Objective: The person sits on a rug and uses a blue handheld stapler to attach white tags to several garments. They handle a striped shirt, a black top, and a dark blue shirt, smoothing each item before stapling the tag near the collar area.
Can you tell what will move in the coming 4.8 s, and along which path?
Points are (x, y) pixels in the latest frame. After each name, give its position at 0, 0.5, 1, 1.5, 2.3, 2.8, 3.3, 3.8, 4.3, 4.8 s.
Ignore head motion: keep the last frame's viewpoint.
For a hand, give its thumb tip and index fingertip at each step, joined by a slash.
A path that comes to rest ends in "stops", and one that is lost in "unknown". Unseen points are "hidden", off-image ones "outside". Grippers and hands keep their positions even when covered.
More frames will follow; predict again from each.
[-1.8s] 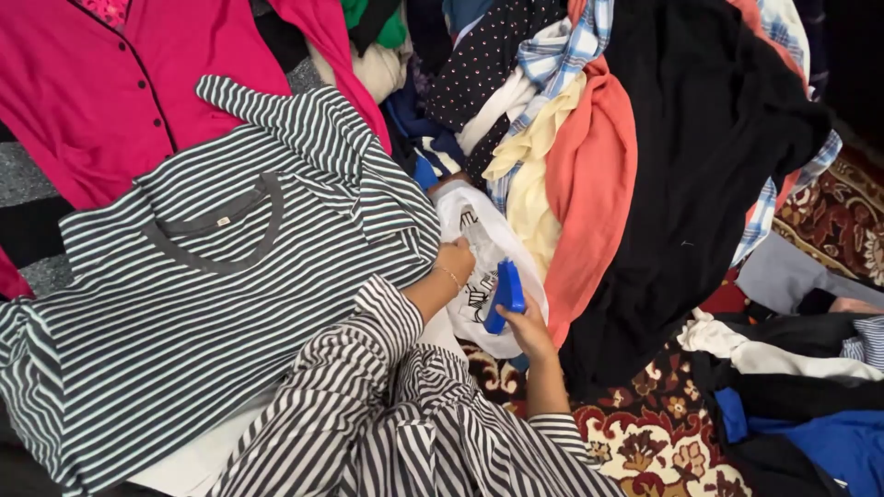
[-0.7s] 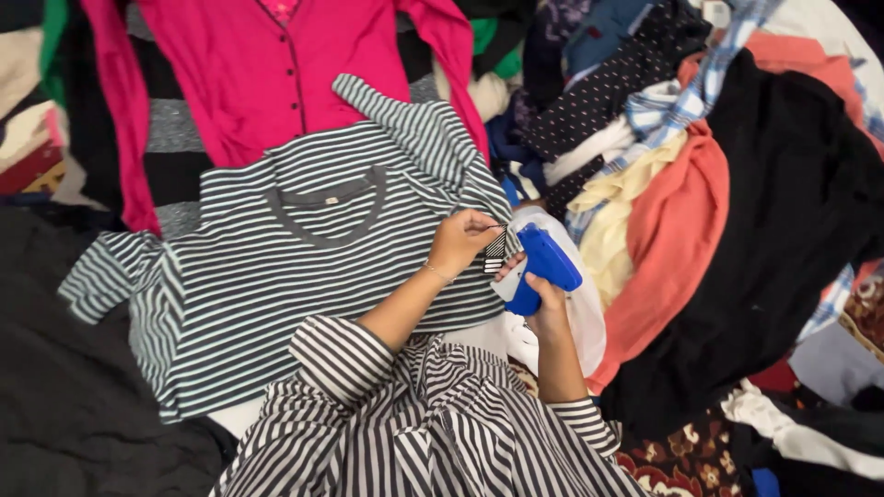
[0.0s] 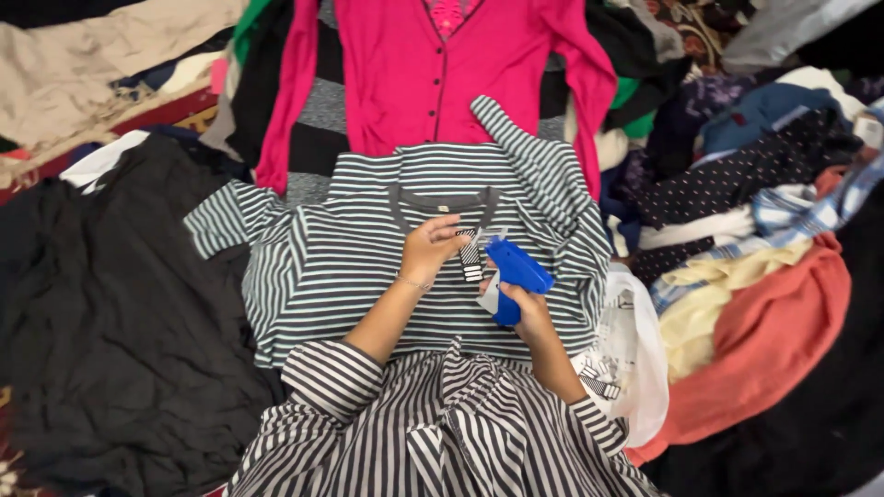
blue tagging stapler: (512, 275) (482, 270) (481, 268) (479, 272) (477, 273) (473, 267) (477, 260) stops
small white clothing tag: (470, 260) (449, 255) (449, 254) (446, 254) (445, 258) (448, 260) (451, 256) stops
left hand: (471, 239)/(456, 219) (444, 235)/(433, 215) (442, 237)/(438, 228) (442, 243)/(443, 232) (454, 248)/(451, 241) (443, 242)/(445, 234) (425, 225)/(427, 218) (427, 215)/(425, 214) (422, 217)/(421, 215) (418, 217)/(417, 218)
right hand: (502, 280)/(491, 256) (464, 278)/(464, 259) (466, 277)/(460, 256) (456, 274)/(456, 261) (455, 276)/(453, 269) (449, 271)/(458, 264) (458, 262)/(465, 258) (461, 259)/(460, 257) stops

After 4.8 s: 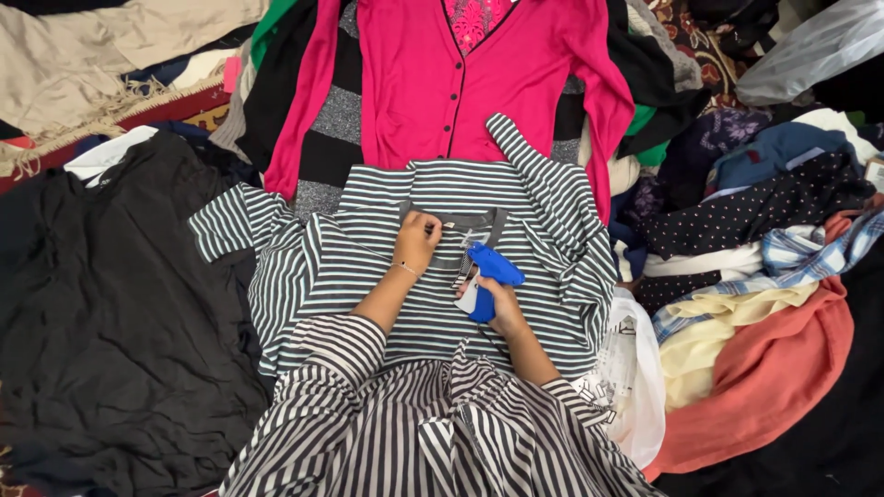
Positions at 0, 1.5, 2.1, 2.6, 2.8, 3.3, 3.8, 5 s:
left hand: (436, 227)/(435, 228) (452, 223)/(446, 230) (458, 251)/(454, 253) (457, 256)/(457, 259) (460, 255)/(460, 257) (463, 240)/(457, 241) (456, 257)/(448, 254) (465, 236)/(461, 227)

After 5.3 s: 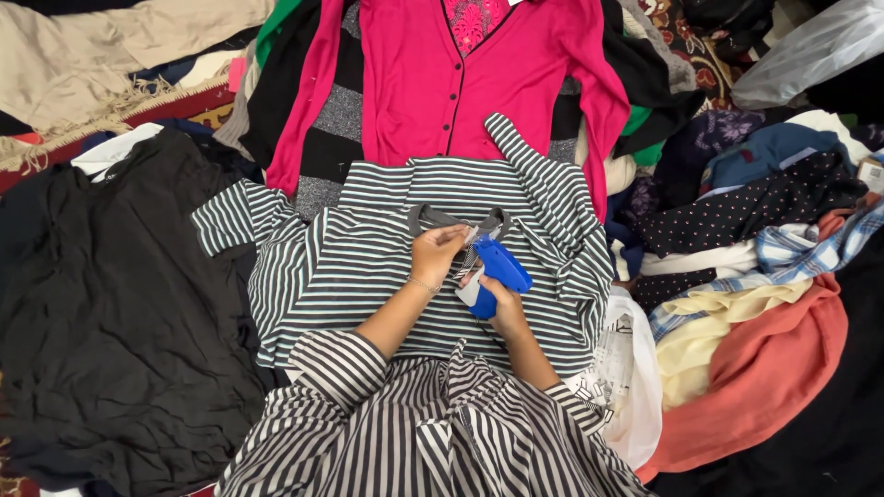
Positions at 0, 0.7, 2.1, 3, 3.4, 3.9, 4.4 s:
small white clothing tag: (468, 262) (472, 263) hidden hidden hidden hidden (442, 242)
left hand: (468, 236)/(464, 227) (470, 244)/(470, 239) (466, 253)/(471, 232) (472, 246)/(471, 237) (470, 248)/(468, 239) (458, 228)/(458, 222) (440, 219)/(439, 210)

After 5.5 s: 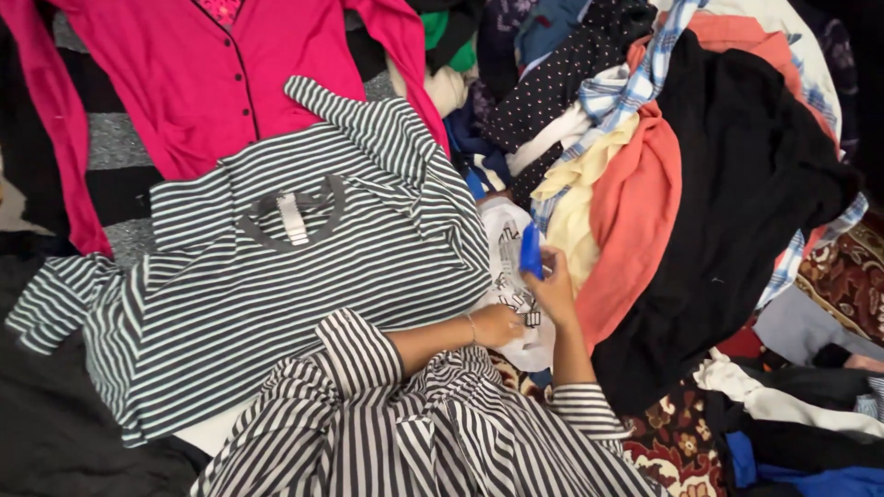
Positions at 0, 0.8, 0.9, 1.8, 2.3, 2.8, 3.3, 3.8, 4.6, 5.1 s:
blue tagging stapler: (530, 251) (496, 293) stops
small white clothing tag: (291, 218) (291, 218) (291, 218) (287, 187) hidden hidden hidden outside stops
gray and white striped shirt: (297, 283) (297, 283) (297, 283) (306, 254) (279, 198) (238, 91) (212, 14) (229, 46) (236, 63) (242, 66)
left hand: (523, 331)/(515, 334) (472, 247)/(477, 217) (410, 218)/(408, 194) (183, 222)/(177, 217) (109, 142)/(92, 136) outside outside (155, 43)/outside (102, 188)/(98, 187) (76, 202)/(74, 198)
right hand: (521, 271)/(543, 250) (494, 221)/(499, 215) (459, 194)/(459, 186) (393, 157)/(393, 149) (377, 83)/(380, 74) outside outside (319, 24)/outside (415, 90)/(430, 69) (431, 102)/(432, 102)

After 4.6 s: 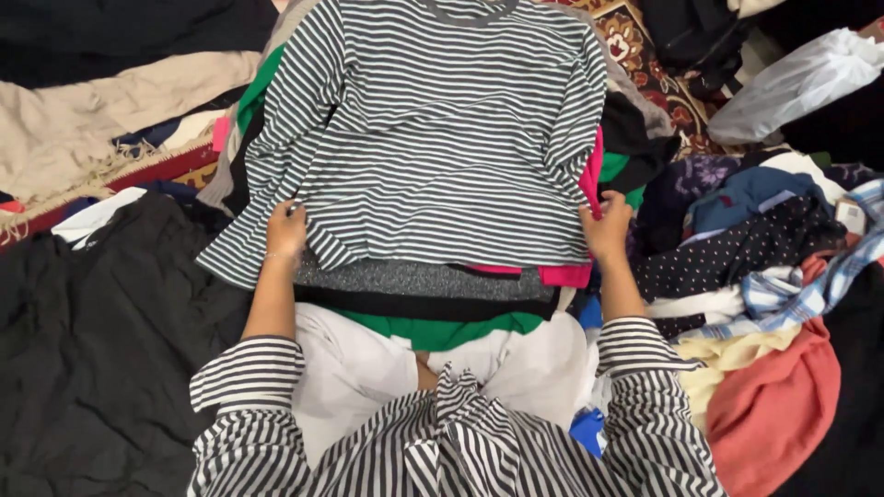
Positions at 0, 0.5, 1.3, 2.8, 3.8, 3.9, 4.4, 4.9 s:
gray and white striped shirt: (442, 145) (448, 151) (448, 169) (434, 177) stops
left hand: (303, 210)/(298, 205) (283, 215)/(280, 209) (299, 265)/(298, 263) (382, 240)/(374, 212) (431, 250)/(423, 220) (411, 240)/(393, 209) (428, 210)/(418, 180) (432, 231)/(417, 205)
right hand: (581, 209)/(603, 196) (598, 229)/(598, 228) (568, 282)/(585, 279) (511, 267)/(520, 249) (446, 256)/(455, 223) (470, 243)/(483, 214) (453, 209)/(470, 182) (448, 231)/(466, 204)

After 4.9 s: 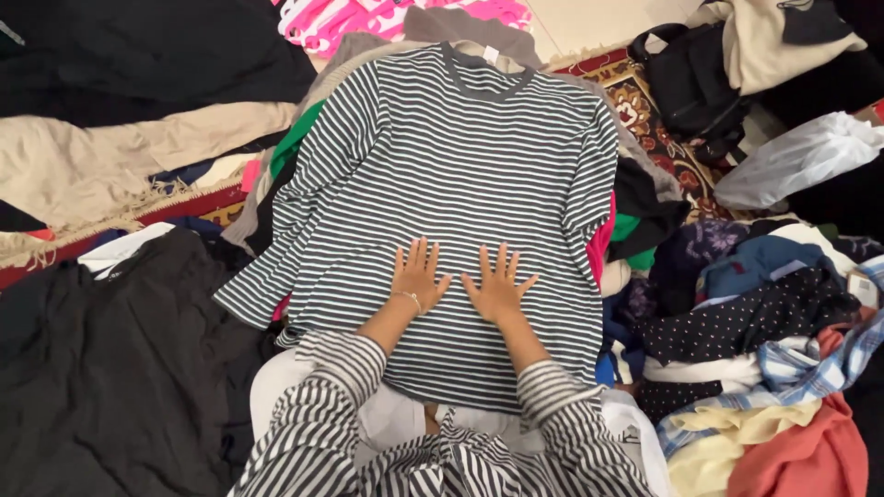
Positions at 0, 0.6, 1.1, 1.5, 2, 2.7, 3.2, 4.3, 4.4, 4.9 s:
black top: (131, 380) (131, 380) (131, 380) (131, 380) (131, 380) (131, 380) (131, 380) (172, 398) (162, 401) (157, 401)
left hand: (450, 274)/(436, 246) (444, 300)/(445, 270) (442, 327)/(443, 296) (389, 294)/(374, 263) (379, 290)/(377, 262) (173, 354)/(176, 338) (78, 431)/(57, 411) (86, 439)/(75, 447) (80, 441)/(70, 450) (98, 444)/(94, 456)
right hand: (466, 274)/(485, 248) (451, 297)/(457, 269) (449, 319)/(459, 288) (508, 303)/(537, 284) (491, 299)/(508, 280) (238, 333)/(238, 305) (214, 413)/(222, 374) (211, 371)/(227, 365) (221, 360)/(237, 355) (217, 339)/(235, 321)

